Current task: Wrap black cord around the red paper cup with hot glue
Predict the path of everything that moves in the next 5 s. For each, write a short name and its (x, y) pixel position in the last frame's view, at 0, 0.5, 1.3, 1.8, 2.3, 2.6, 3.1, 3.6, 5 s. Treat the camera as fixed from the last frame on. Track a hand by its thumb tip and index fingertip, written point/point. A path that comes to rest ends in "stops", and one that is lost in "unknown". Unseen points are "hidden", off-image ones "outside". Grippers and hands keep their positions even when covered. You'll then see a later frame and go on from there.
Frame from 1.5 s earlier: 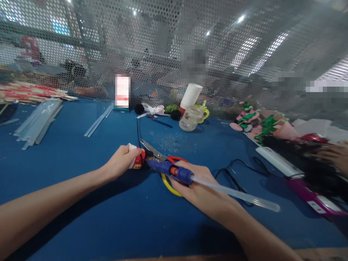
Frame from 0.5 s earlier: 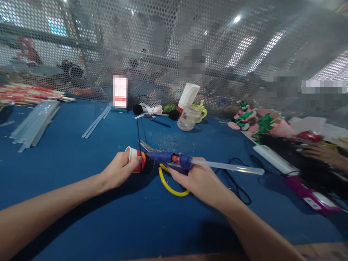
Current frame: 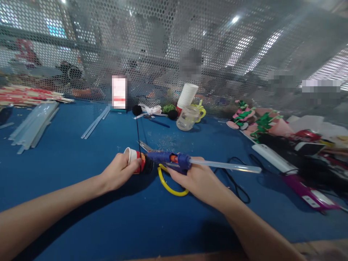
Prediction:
red paper cup: (138, 162) (139, 162) (138, 159) (138, 161) (140, 162) (140, 163) (137, 162) (140, 169) (149, 180)
blue hot glue gun: (171, 159) (173, 162) (169, 175) (172, 169) (174, 158) (172, 155) (182, 136) (185, 142) (185, 142)
black cord with yarn ball: (138, 134) (138, 134) (138, 134) (138, 134) (138, 134) (138, 134) (138, 134) (136, 136) (150, 140)
left hand: (140, 159)/(132, 167) (141, 158)/(132, 167) (140, 153)/(136, 162) (140, 154)/(135, 164) (141, 160)/(133, 168) (141, 161)/(133, 169) (138, 161)/(128, 171) (140, 169)/(130, 179) (149, 182)/(139, 194)
right hand: (171, 167)/(169, 171) (172, 168)/(172, 173) (172, 178)/(173, 184) (172, 174)/(175, 181) (172, 166)/(174, 173) (169, 165)/(173, 169) (181, 138)/(181, 146) (146, 143)/(149, 152) (158, 150)/(159, 155)

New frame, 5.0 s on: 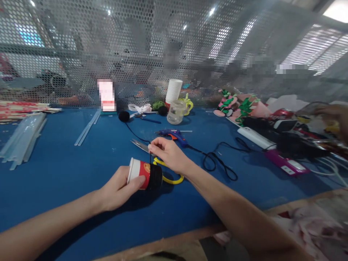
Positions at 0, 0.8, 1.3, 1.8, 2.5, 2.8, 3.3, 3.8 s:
red paper cup: (144, 175) (144, 177) (141, 173) (134, 164) (134, 166) (134, 165) (134, 162) (134, 161)
blue hot glue gun: (173, 136) (173, 136) (173, 136) (173, 136) (173, 136) (172, 134) (176, 129) (166, 153)
black cord with yarn ball: (139, 138) (136, 139) (127, 140) (124, 137) stops
left hand: (144, 176)/(137, 188) (142, 183)/(134, 196) (139, 181)/(135, 191) (136, 154)/(140, 160) (137, 159)/(130, 172) (137, 160)/(129, 172) (136, 157)/(127, 169) (136, 152)/(130, 166)
right hand: (149, 146)/(151, 150) (143, 159)/(146, 162) (147, 149)/(143, 158) (144, 173)/(141, 150) (165, 132)/(161, 133) (173, 135)/(174, 133) (170, 140)/(172, 145) (165, 161)/(161, 163)

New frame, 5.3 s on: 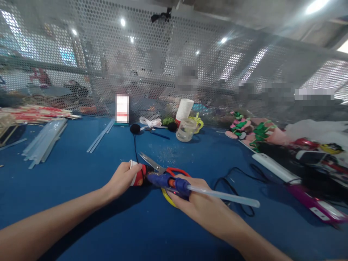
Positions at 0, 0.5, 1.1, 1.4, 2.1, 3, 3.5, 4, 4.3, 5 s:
blue hot glue gun: (172, 183) (172, 185) (171, 187) (171, 189) (174, 180) (170, 171) (172, 172) (175, 177) (174, 183) (184, 147)
left hand: (143, 165)/(143, 176) (143, 165)/(143, 175) (143, 165)/(143, 176) (143, 165)/(142, 176) (143, 166)/(138, 179) (144, 171)/(134, 184) (145, 174)/(134, 185) (145, 170)/(136, 183) (144, 168)/(139, 181) (142, 170)/(133, 181)
right hand: (172, 188)/(172, 194) (171, 189)/(172, 195) (173, 190)/(171, 196) (174, 193)/(170, 196) (173, 186)/(174, 192) (172, 178)/(169, 180) (172, 179)/(171, 181) (173, 183)/(175, 191) (175, 190)/(177, 197) (183, 152)/(184, 158)

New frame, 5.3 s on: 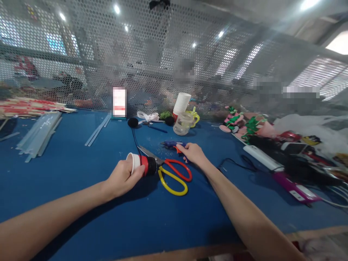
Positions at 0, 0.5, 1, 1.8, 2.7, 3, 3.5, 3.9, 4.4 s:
red paper cup: (142, 165) (143, 170) (144, 172) (149, 178) (149, 180) (149, 182) (146, 165) (140, 170) (139, 166)
blue hot glue gun: (176, 146) (185, 149) (185, 149) (185, 149) (185, 149) (185, 149) (185, 149) (185, 149) (177, 147)
black cord with yarn ball: (135, 141) (137, 140) (154, 135) (148, 139) (141, 142) (140, 141) (137, 140) stops
left hand: (143, 166)/(134, 176) (144, 175)/(137, 185) (145, 162)/(139, 174) (148, 173)/(138, 189) (146, 179)/(135, 194) (146, 180)/(136, 194) (146, 172)/(143, 180) (146, 159)/(142, 167) (143, 161)/(137, 168)
right hand: (177, 146)/(183, 153) (137, 154)/(139, 159) (156, 141)/(158, 147) (150, 148)/(155, 156) (144, 162)/(152, 167) (142, 164)/(152, 169) (157, 168)/(150, 157) (145, 184)/(146, 161) (178, 147)/(179, 144)

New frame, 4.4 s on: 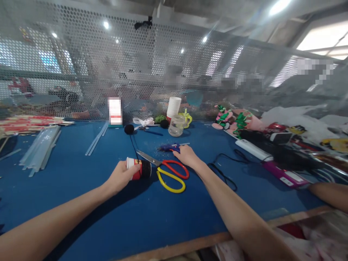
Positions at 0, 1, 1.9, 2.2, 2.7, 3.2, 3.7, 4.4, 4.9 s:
red paper cup: (138, 169) (137, 166) (137, 163) stops
blue hot glue gun: (173, 149) (168, 151) (165, 158) (164, 159) (165, 162) (163, 165) (162, 168) stops
left hand: (142, 165)/(137, 171) (138, 163)/(133, 171) (140, 163)/(134, 170) (140, 162)/(134, 170) (139, 161)/(135, 169) (140, 159)/(135, 168) (138, 158)/(136, 166) stops
right hand: (174, 148)/(175, 146) (164, 162)/(164, 165) (162, 168)/(163, 175) (161, 169)/(163, 177) (161, 171)/(163, 178) (160, 173)/(160, 175) (160, 177)/(160, 179) (159, 177)/(163, 180) (160, 177)/(164, 181)

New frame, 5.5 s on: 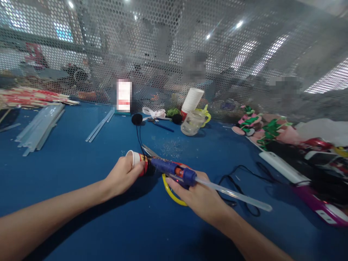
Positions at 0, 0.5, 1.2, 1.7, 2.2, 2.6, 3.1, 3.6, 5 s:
red paper cup: (140, 164) (141, 165) (142, 165) (141, 164) (140, 162) (140, 162) (139, 163) (145, 168) (152, 180)
blue hot glue gun: (177, 172) (179, 170) (181, 171) (180, 173) (176, 179) (182, 168) (187, 140) (190, 149) (190, 149)
black cord with yarn ball: (139, 139) (139, 139) (139, 139) (139, 139) (139, 139) (139, 139) (139, 139) (143, 142) (153, 141)
left hand: (143, 161)/(137, 170) (144, 167)/(137, 177) (145, 168)/(138, 177) (144, 162)/(137, 171) (143, 157)/(137, 168) (143, 157)/(137, 167) (142, 162)/(133, 171) (145, 173)/(139, 182) (152, 178)/(145, 192)
right hand: (169, 179)/(169, 177) (171, 177)/(173, 186) (172, 178)/(174, 186) (172, 182)/(172, 187) (169, 188)/(169, 189) (174, 179)/(175, 185) (183, 140)/(187, 150) (149, 151)/(149, 160) (154, 149)/(157, 156)

